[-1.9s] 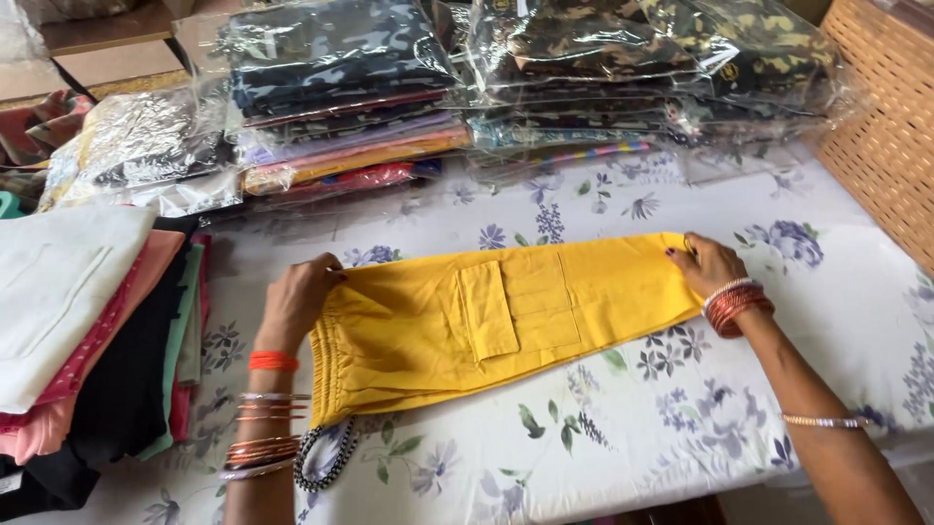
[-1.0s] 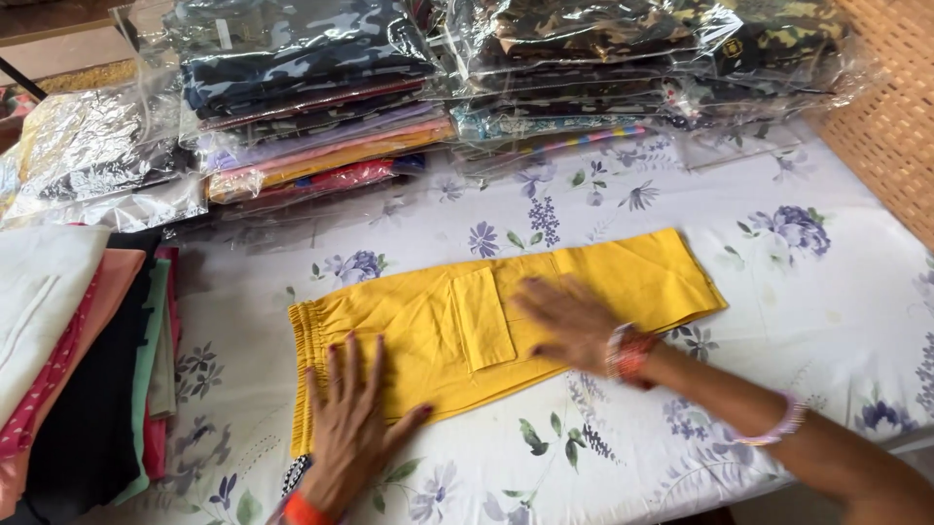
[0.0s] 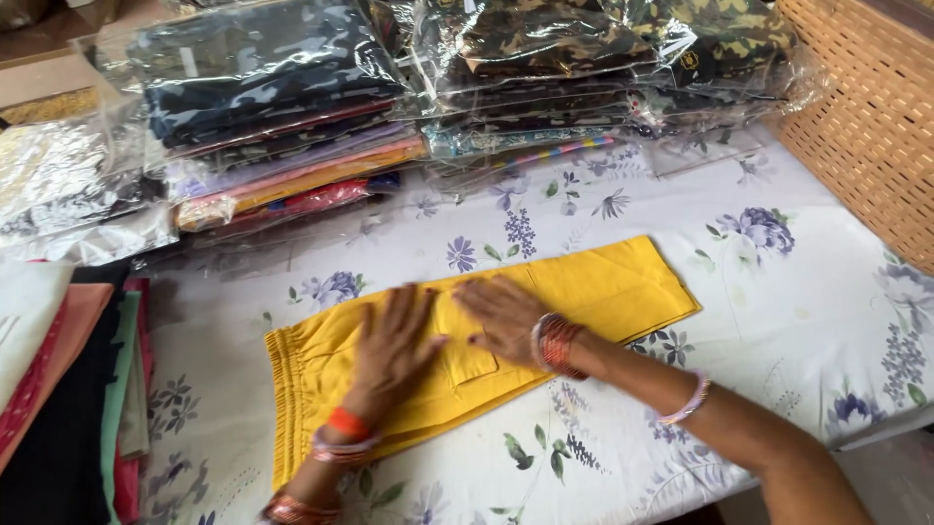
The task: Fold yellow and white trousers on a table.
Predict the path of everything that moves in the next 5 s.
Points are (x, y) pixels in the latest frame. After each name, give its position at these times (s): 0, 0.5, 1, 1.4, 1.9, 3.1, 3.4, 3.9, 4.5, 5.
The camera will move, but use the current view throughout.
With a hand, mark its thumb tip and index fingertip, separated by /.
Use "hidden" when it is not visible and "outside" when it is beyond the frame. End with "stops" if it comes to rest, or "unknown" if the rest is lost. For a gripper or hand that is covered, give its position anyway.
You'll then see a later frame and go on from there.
yellow cargo trousers: (470, 335) (470, 335) (470, 335) (470, 335) (470, 335) (470, 341) (472, 338) (454, 308) (473, 341) (478, 322)
left hand: (444, 340)/(428, 290) (339, 335)/(318, 297) (460, 427)/(447, 362) (392, 492)/(383, 435) (423, 332)/(406, 292) (352, 479)/(344, 437) (322, 457)/(322, 428) (263, 391)/(252, 381) (243, 345)/(239, 332) (294, 293)/(301, 270)
right hand: (468, 339)/(456, 293) (616, 248)/(622, 205) (499, 383)/(482, 324) (655, 282)/(656, 239) (477, 355)/(464, 295) (636, 237)/(641, 204) (577, 288)/(572, 244) (626, 273)/(616, 254) (653, 220)/(652, 219) (647, 238)/(656, 228)

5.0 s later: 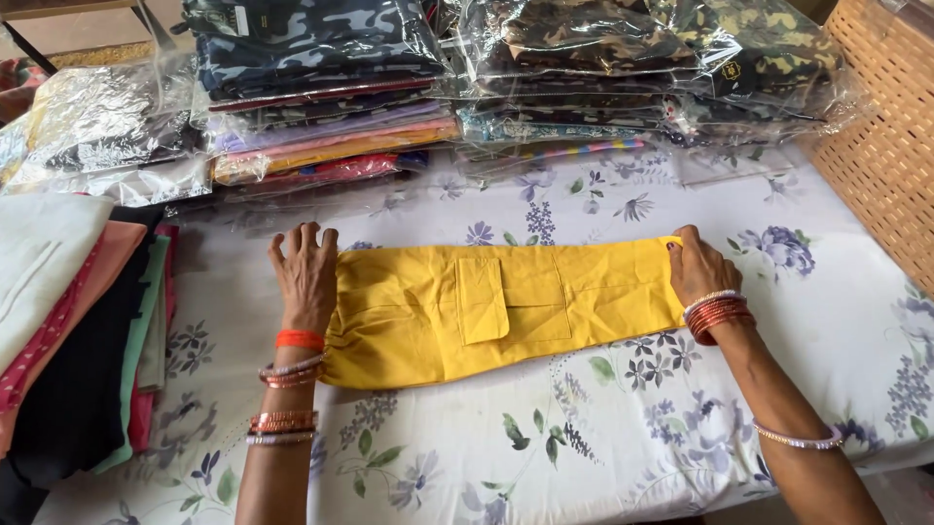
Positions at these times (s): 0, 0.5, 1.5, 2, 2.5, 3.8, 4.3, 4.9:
left hand: (320, 256)/(329, 234) (457, 328)/(439, 280) (467, 303)/(446, 250) (386, 286)/(365, 251) (404, 287)/(381, 245) (314, 391)/(333, 363) (318, 307)/(314, 290) (224, 301)/(226, 290)
right hand: (671, 247)/(681, 239) (520, 299)/(515, 250) (474, 327)/(467, 269) (641, 270)/(647, 234) (611, 270)/(630, 223) (663, 277)/(675, 238) (594, 366)/(585, 300) (693, 270)/(696, 257)

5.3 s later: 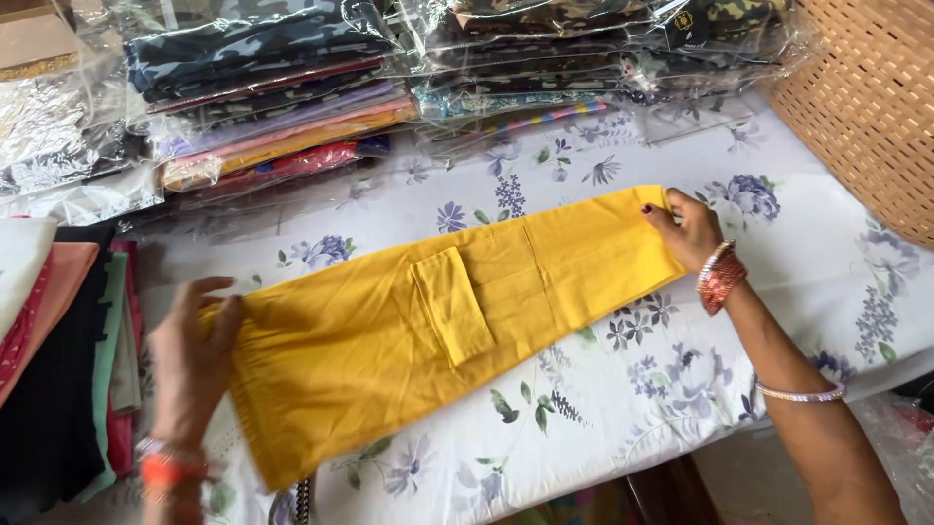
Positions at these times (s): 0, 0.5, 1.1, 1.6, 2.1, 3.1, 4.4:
left hand: (236, 300)/(227, 281) (286, 285)/(268, 270) (475, 317)/(439, 258) (356, 343)/(319, 291) (462, 365)/(444, 300) (396, 299)/(376, 257) (284, 280)/(273, 275)
right hand: (645, 208)/(664, 220) (635, 222)/(648, 211) (461, 321)/(452, 268) (622, 246)/(626, 204) (471, 323)/(467, 263) (482, 293)/(481, 239) (602, 224)/(607, 191)

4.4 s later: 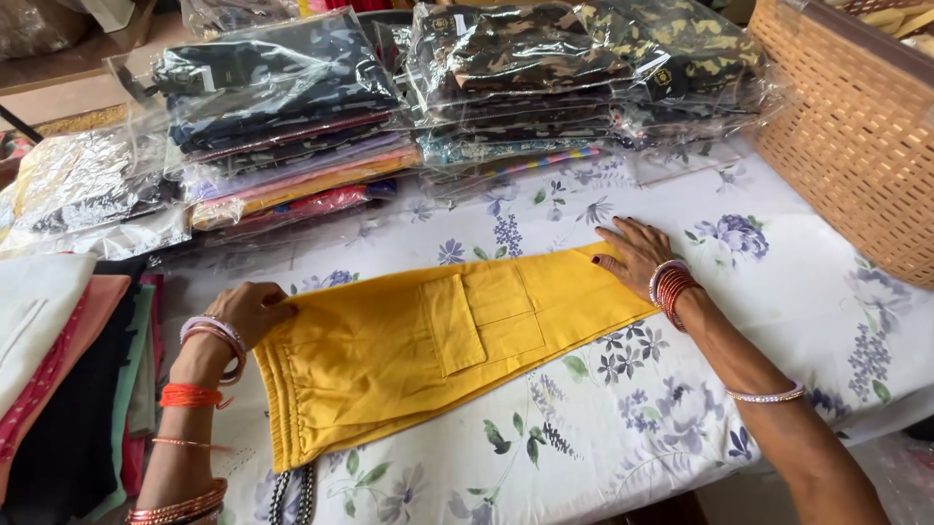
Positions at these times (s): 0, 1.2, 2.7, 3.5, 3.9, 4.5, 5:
yellow cargo trousers: (460, 332) (447, 325) (390, 349) stops
left hand: (292, 309)/(283, 303) (505, 325)/(510, 306) (419, 283)/(444, 283) (405, 284)/(410, 276) (495, 350)/(458, 301) (492, 349)/(456, 298) (486, 404)/(444, 344)
right hand: (596, 258)/(601, 227) (619, 273)/(652, 258) (498, 280)/(491, 258) (508, 265)/(503, 241) (488, 322)/(482, 272) (512, 336)/(508, 287) (515, 316)/(512, 282)

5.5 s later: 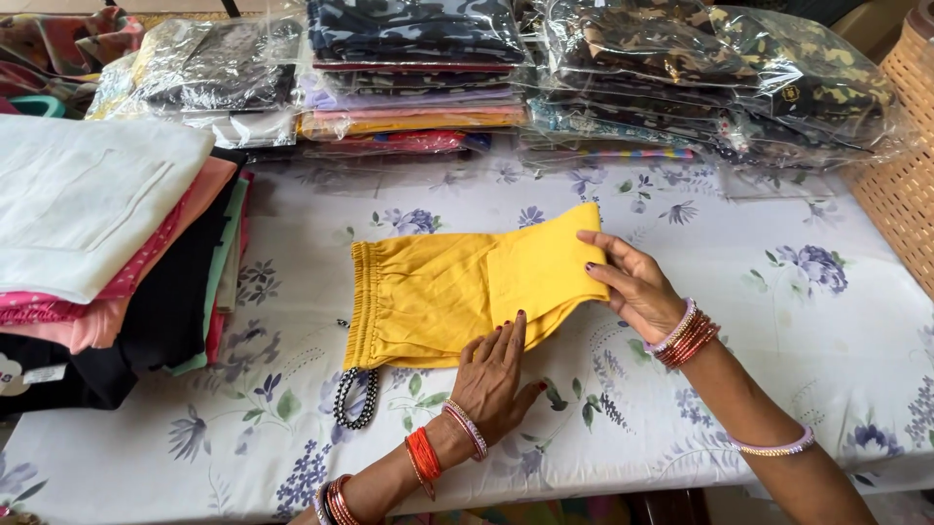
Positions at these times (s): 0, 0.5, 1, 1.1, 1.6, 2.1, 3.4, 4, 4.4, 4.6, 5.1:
yellow cargo trousers: (474, 292) (415, 293) (407, 285) (407, 285) (407, 285) (407, 285) (415, 304) (406, 282) (203, 87) (3, 99) outside
left hand: (538, 389)/(517, 314) (495, 368)/(489, 354) (464, 407)/(483, 377) (455, 406)/(478, 386) (419, 296)/(402, 251) (401, 287)/(394, 255) (363, 280)/(330, 276) (368, 241)/(368, 225) (145, 57)/(109, 32) outside outside
right hand: (589, 269)/(579, 239) (418, 290)/(407, 262) (377, 322)/(365, 278) (408, 295)/(393, 258) (424, 315)/(420, 258) (428, 311)/(431, 253) (512, 257)/(511, 243) (511, 252)/(511, 232) (512, 251)/(513, 237) stops

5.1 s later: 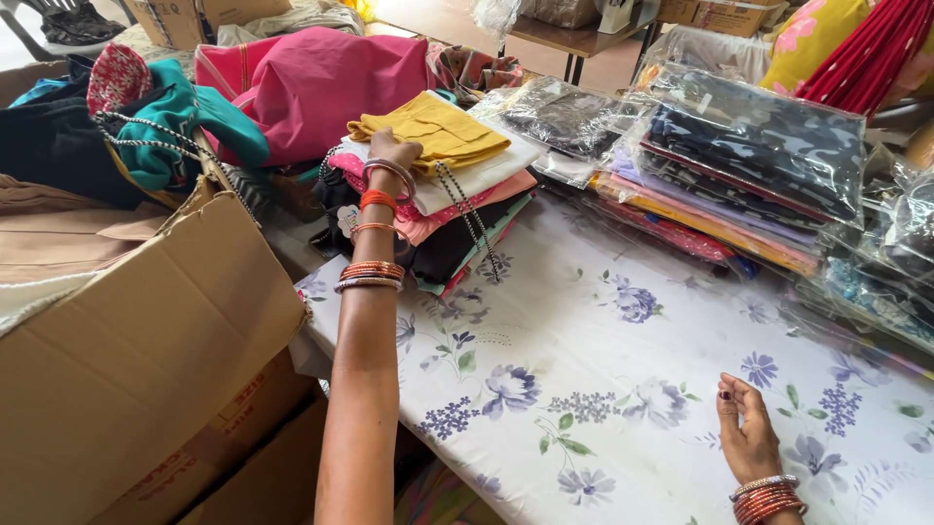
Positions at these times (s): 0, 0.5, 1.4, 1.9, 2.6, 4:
white trousers: (41, 296) (41, 296) (41, 296) (74, 208) (169, 132) (702, 379)
left hand: (418, 148)/(396, 130) (379, 133)/(367, 111) (58, 279)/(48, 246) (81, 205)/(72, 204) (250, 178)/(246, 169) (891, 175)/(880, 152)
right hand: (721, 390)/(724, 381) (723, 387)/(728, 374) (745, 341)/(747, 339) (726, 370)/(732, 364) (725, 372)/(729, 361) (812, 422)/(821, 364)

